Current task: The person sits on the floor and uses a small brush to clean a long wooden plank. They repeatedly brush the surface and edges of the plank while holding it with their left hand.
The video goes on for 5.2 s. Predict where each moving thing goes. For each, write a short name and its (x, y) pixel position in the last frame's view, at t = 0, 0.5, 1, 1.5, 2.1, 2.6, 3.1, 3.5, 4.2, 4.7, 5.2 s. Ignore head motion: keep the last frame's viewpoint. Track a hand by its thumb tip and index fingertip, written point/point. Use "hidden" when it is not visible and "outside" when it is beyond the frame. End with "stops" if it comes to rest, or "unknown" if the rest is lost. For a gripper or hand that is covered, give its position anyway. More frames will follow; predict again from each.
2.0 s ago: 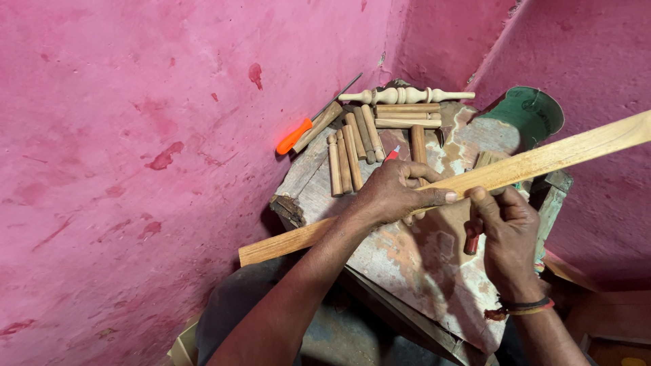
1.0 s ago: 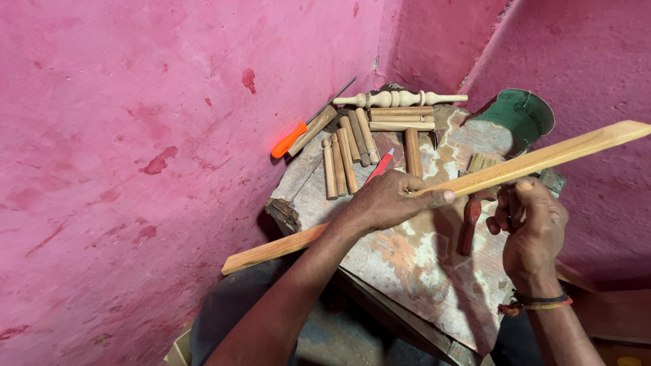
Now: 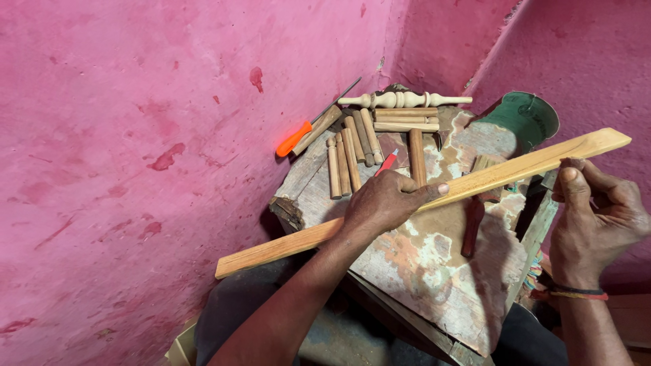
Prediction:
long wooden plank: (425, 199) (436, 194) (410, 202) (412, 207) (407, 206) (407, 206) (405, 203) (405, 202) (408, 202) (402, 204) (401, 206)
small reddish-brown piece of sandpaper: (573, 164) (520, 181) (538, 166) (544, 167) (480, 183) (485, 181) (504, 172) (484, 174) (507, 169) (523, 164) (516, 170)
left hand: (447, 192)/(412, 216) (445, 181)/(414, 210) (436, 191)/(397, 215) (441, 194)/(405, 219) (434, 192)/(399, 215) (433, 189)/(402, 214) (426, 185)/(403, 209) (423, 183)/(403, 208) (424, 184)/(403, 209) (420, 185)/(399, 208) (419, 187)/(403, 209)
right hand: (572, 167)/(576, 172) (526, 174)/(522, 175) (546, 172)/(544, 174) (547, 174)/(550, 175) (488, 186)/(492, 188) (489, 179)/(492, 182) (505, 171)/(508, 174) (488, 175)/(489, 175) (506, 172)/(507, 177) (524, 170)/(525, 172) (521, 174)/(523, 176)

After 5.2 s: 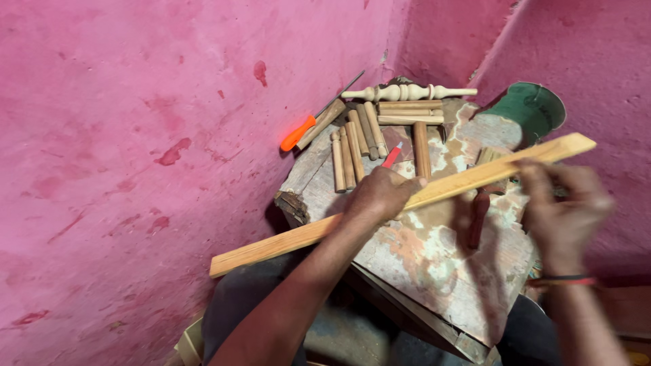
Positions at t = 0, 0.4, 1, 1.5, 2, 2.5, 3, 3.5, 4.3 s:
long wooden plank: (407, 200) (407, 201) (406, 202) (410, 199) (419, 193) (411, 198) (420, 196) stops
small reddish-brown piece of sandpaper: (523, 164) (434, 194) (471, 183) (539, 161) (470, 181) (452, 187) (580, 149) (477, 178) (455, 184)
left hand: (425, 181)/(409, 203) (430, 183)/(415, 198) (432, 182)/(417, 197) (433, 181)/(417, 193) (432, 177)/(413, 197) (433, 180)/(413, 200) (435, 180)/(419, 198) (433, 179)/(409, 206) (432, 178)/(405, 205)
right hand: (528, 167)/(530, 169) (439, 199)/(439, 194) (474, 185)/(477, 186) (538, 166)/(536, 169) (473, 183)/(476, 181) (454, 194)/(454, 190) (579, 161)/(574, 163) (484, 181)/(487, 180) (460, 189)/(463, 182)

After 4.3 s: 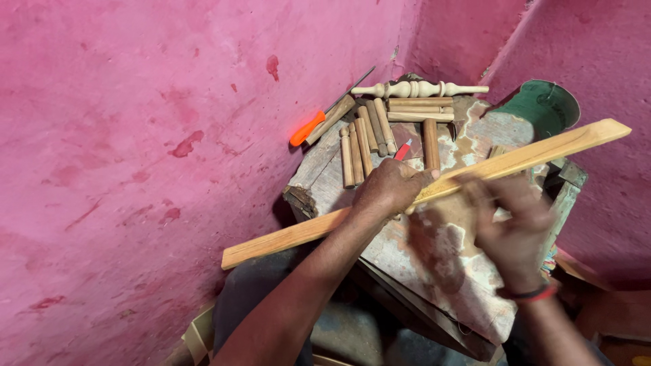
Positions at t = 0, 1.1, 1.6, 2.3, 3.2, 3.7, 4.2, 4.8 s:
long wooden plank: (427, 191) (424, 192) (423, 193) (420, 195) (438, 174) (443, 186) (457, 189) (430, 194)
small reddish-brown piece of sandpaper: (464, 180) (552, 156) (451, 186) (591, 148) (533, 185) hidden hidden (600, 197)
left hand: (440, 173)/(412, 200) (442, 176)/(415, 201) (438, 175)/(413, 202) (436, 180)/(411, 204) (454, 183)/(441, 177) (460, 196)/(452, 182) (453, 214)/(454, 180) (445, 209)/(445, 191)
right hand: (469, 185)/(472, 178) (555, 158)/(558, 157) (451, 191)/(452, 188) (589, 160)/(583, 160) (549, 180)/(538, 175) (506, 187)/(497, 190) (545, 173)/(533, 186) (642, 167)/(601, 181)

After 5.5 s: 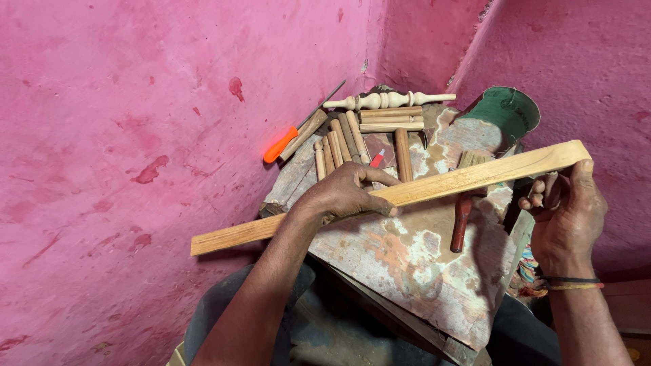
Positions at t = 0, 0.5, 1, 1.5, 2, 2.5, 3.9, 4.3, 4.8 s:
long wooden plank: (393, 197) (355, 217) (322, 226) (299, 237) (286, 241) (288, 244) (283, 242) (281, 246) (274, 247)
small reddish-brown piece of sandpaper: (550, 187) (527, 182) (503, 176) (479, 170) (436, 179) (492, 161) (445, 165) (455, 166) (428, 182)
left hand: (393, 217)/(397, 190) (405, 219)/(399, 206) (431, 192)/(399, 209) (431, 194)/(396, 208) (428, 195)/(389, 212) (420, 193)/(386, 199) (418, 195)/(383, 208) stops
right hand: (590, 161)/(552, 168) (507, 170)/(498, 180) (461, 183)/(446, 190) (485, 177)/(488, 161) (450, 183)/(452, 183) (490, 168)/(489, 161) (447, 173)/(451, 173) (459, 166)/(462, 168) (437, 184)/(440, 182)

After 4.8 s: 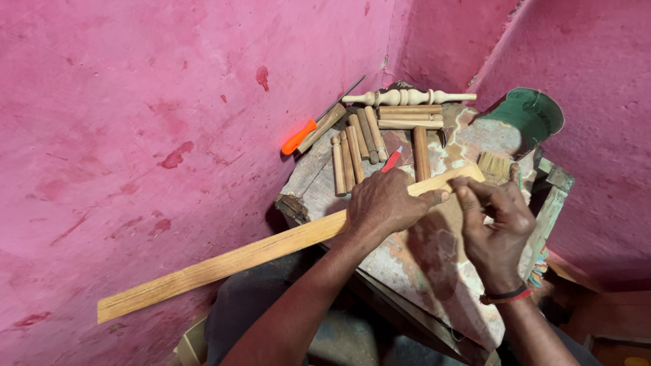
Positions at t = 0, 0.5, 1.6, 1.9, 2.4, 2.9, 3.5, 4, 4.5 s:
long wooden plank: (297, 239) (301, 237) (303, 237) (298, 238) (302, 238) (302, 240) (317, 237) (308, 237) (307, 238)
small reddish-brown piece of sandpaper: (458, 183) (475, 171) (444, 186) (464, 181) (456, 184) (485, 175) (502, 174) (517, 173) (484, 175)
left hand: (447, 201)/(410, 202) (447, 199)/(410, 206) (434, 186)/(408, 208) (438, 187)/(406, 203) (449, 202)/(404, 214) (448, 200)/(403, 216) (456, 200)/(408, 217) (452, 195)/(405, 209) (451, 196)/(405, 208)
right hand: (467, 186)/(470, 184) (484, 176)/(487, 176) (453, 193)/(455, 188) (466, 186)/(468, 186) (465, 185)/(466, 184) (491, 177)/(492, 180) (492, 178)/(492, 171) (534, 180)/(540, 182) (496, 184)/(502, 179)

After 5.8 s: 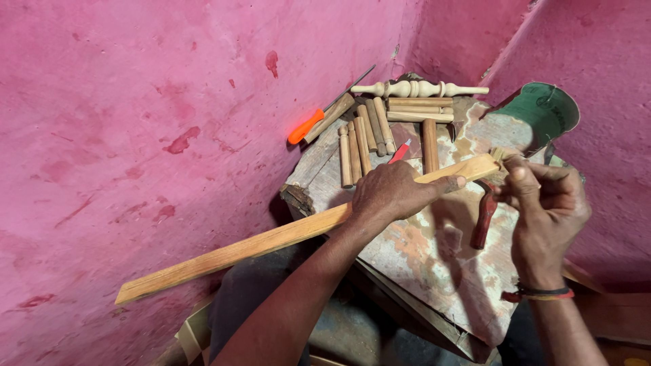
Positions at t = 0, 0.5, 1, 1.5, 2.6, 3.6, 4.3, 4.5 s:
small reddish-brown piece of sandpaper: (514, 164) (490, 169) (486, 171) (485, 171) (476, 171) (484, 171) (487, 171) (488, 165)
right hand: (522, 169)/(525, 172) (496, 177)/(503, 174) (495, 180)/(500, 179) (495, 182)/(499, 181) (479, 182)/(484, 182) (491, 181)/(497, 180) (496, 186)/(504, 184) (499, 179)/(505, 175)

